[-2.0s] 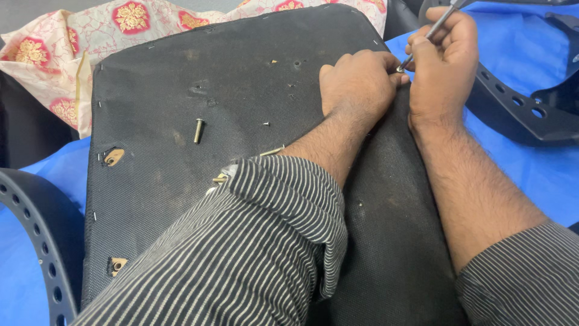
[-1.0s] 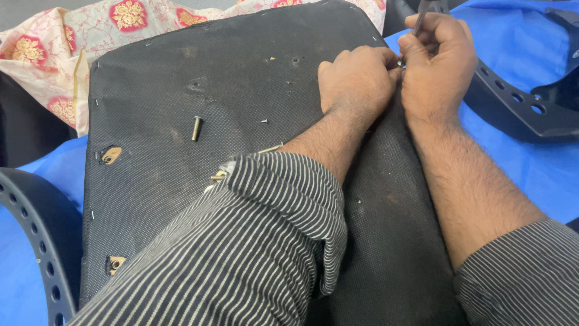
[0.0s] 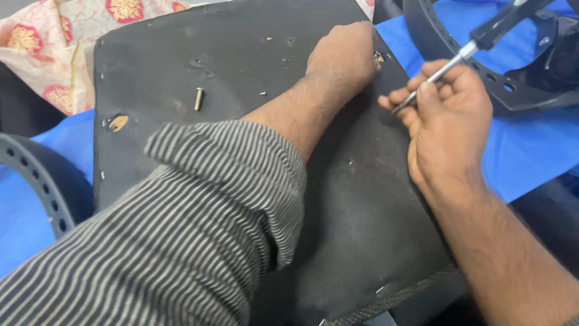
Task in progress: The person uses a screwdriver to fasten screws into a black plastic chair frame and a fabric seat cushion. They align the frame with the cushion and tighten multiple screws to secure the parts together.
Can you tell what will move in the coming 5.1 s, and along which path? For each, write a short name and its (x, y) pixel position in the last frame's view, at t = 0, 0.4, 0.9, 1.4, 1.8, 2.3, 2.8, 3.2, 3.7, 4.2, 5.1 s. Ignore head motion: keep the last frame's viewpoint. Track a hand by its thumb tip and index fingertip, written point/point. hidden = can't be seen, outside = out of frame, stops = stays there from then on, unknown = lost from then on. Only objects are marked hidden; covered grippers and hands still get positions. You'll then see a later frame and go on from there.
black-handled screwdriver: (472, 47) (452, 86) (448, 88) (447, 89) (448, 90) (447, 90) (444, 91) (441, 91) (435, 91) (437, 91) (439, 89)
metal bolt: (377, 57) (319, 95) (238, 148) hidden hidden hidden hidden hidden hidden hidden hidden
metal bolt: hidden (249, 154) (249, 154) (257, 154) (261, 154) (248, 139) (236, 127) (191, 81) (201, 69) hidden hidden
left hand: (375, 64)/(369, 49) (275, 102)/(283, 91) (237, 130)/(244, 106) (250, 167)/(251, 146) (250, 156)/(243, 147) (242, 145)/(236, 135) (223, 135)/(230, 127) (185, 85)/(191, 77) (195, 74)/(192, 59) (222, 99)/(199, 84) (254, 141)/(253, 114)
right hand: (424, 82)/(425, 71) (416, 121)/(412, 109) (415, 122)/(410, 111) (415, 122)/(411, 110) (416, 122)/(411, 110) (415, 122)/(410, 111) (412, 123)/(407, 112) (409, 127)/(404, 114) (404, 128)/(399, 117) (410, 128)/(403, 116) (410, 126)/(403, 115)

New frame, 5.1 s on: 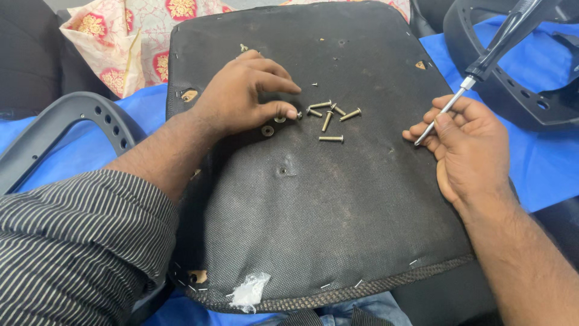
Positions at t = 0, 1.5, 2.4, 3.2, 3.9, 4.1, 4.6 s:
bunch of metal bolts: (331, 118) (331, 118) hidden (247, 89) (250, 76) (249, 67) (253, 56)
left hand: (294, 116)/(295, 92) (253, 69)/(253, 60) (333, 115)/(344, 111) (240, 86)/(266, 75) (251, 100)/(260, 70) (257, 84)/(258, 61) (266, 69)/(267, 40)

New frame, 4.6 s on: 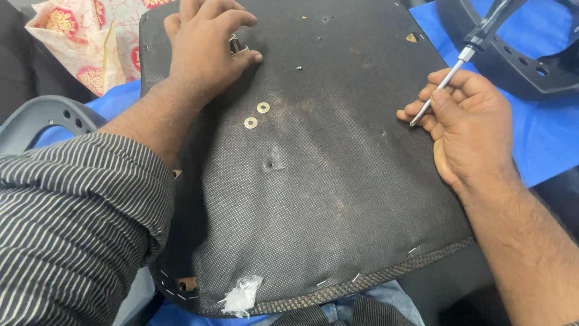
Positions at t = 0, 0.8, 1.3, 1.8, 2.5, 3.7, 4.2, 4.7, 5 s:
black-handled screwdriver: (470, 51) (473, 48) (467, 53) (464, 52) (415, 58) (335, 104) (359, 120) stops
metal washer: (251, 122) (251, 122) (251, 122) (260, 111) hidden hidden hidden hidden hidden
metal washer: (263, 108) (263, 108) (263, 108) (264, 110) (266, 112) hidden hidden (434, 74) (471, 90)
bunch of metal bolts: (237, 44) (228, 49) (219, 53) stops
left hand: (254, 58)/(252, 27) (274, 42)/(272, 37) (252, 140)/(279, 104) (252, 116)/(260, 104) (259, 119)/(264, 97) (277, 119)/(276, 106) (394, 77)/(378, 75) (402, 80)/(400, 73) (396, 76)/(394, 72)
right hand: (436, 89)/(429, 78) (434, 90)/(428, 80) (436, 87)/(431, 78) (434, 89)/(431, 79) (412, 95)/(406, 90) (349, 114)/(361, 102) (382, 94)/(391, 68) (436, 75)/(438, 68) (472, 90)/(471, 88)

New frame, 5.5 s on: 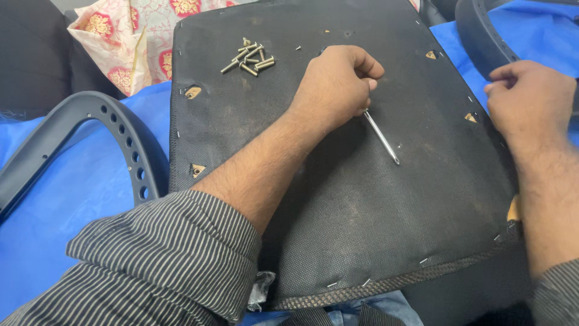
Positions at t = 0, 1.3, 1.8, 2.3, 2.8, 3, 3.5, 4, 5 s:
black-handled screwdriver: (368, 116) (349, 94) (373, 83) (440, 41) (529, 53) (527, 48) (511, 56) (487, 51) (476, 53)
black plastic armrest frame: (90, 116) (96, 143) (90, 93) (217, 91) (246, 83) (275, 90) (310, 102) (308, 92) (311, 83)
left hand: (373, 80)/(375, 75) (173, 151)/(111, 128) (180, 129)/(127, 51) (353, 193)/(379, 105) (363, 200)/(401, 133) (374, 204)/(417, 133) (363, 211)/(424, 143) (348, 189)/(394, 136) (435, 130)/(422, 116)
right hand: (491, 90)/(494, 80) (362, 108)/(376, 97) (384, 88)/(393, 86) (442, 72)/(439, 74) (529, 50)/(516, 61) (526, 44)/(516, 48) (512, 40)/(501, 49) (496, 40)/(490, 45) (458, 57)/(461, 37)

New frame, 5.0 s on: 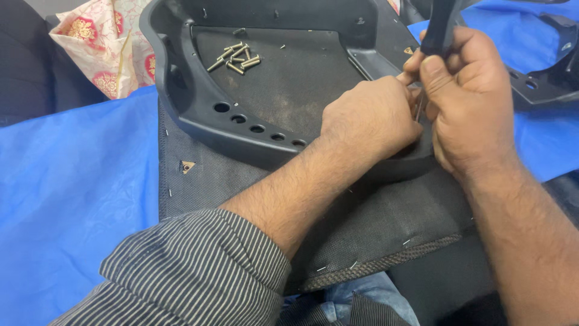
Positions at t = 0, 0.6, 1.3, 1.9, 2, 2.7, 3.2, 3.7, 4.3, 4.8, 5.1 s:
black-handled screwdriver: (434, 53) (447, 48) (442, 51) (444, 54) (441, 50) (459, 72) (443, 60) (451, 60) (454, 54) stops
left hand: (410, 128)/(398, 115) (418, 128)/(409, 115) (428, 106)/(414, 106) (432, 113)/(408, 112) (432, 112)/(406, 112) (436, 128)/(416, 114) (425, 115)/(405, 105) (425, 122)/(408, 113) (430, 119)/(417, 111) (428, 123)/(415, 118) (427, 129)/(414, 120)
right hand: (426, 59)/(429, 39) (445, 59)/(437, 44) (450, 61)/(436, 48) (434, 71)/(444, 38) (434, 63)/(443, 43) (454, 65)/(452, 56) (416, 74)/(442, 51) (425, 73)/(437, 69) (432, 73)/(450, 54) (421, 79)/(431, 63) (432, 78)/(438, 66)

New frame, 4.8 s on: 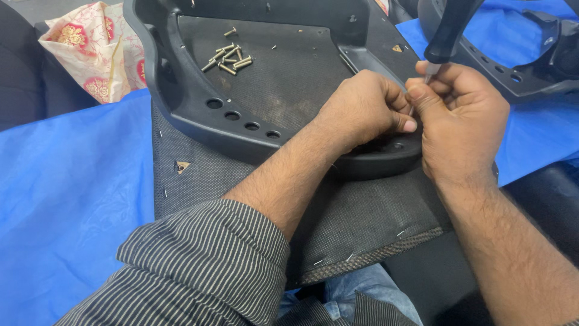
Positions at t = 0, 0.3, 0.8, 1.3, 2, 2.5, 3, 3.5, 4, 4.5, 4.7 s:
black-handled screwdriver: (436, 60) (440, 60) (440, 61) (448, 65) (449, 60) (444, 57) (444, 62) (453, 66) (452, 54) (448, 51) (442, 51)
left hand: (418, 126)/(405, 121) (416, 131)/(403, 122) (414, 131)/(404, 119) (413, 127)/(402, 120) (377, 92)/(384, 88) (384, 105)/(390, 95) (411, 126)/(402, 116) (402, 134)/(388, 129) (393, 128)/(389, 115) (396, 129)/(385, 103) (400, 128)/(393, 114)
right hand: (409, 83)/(418, 68) (419, 82)/(424, 70) (422, 85)/(420, 73) (411, 84)/(421, 71) (420, 82)/(429, 70) (431, 78)/(432, 59) (412, 86)/(428, 73) (424, 84)/(434, 66) (424, 71)/(427, 57) (430, 73)/(428, 54) (424, 69)/(426, 52)

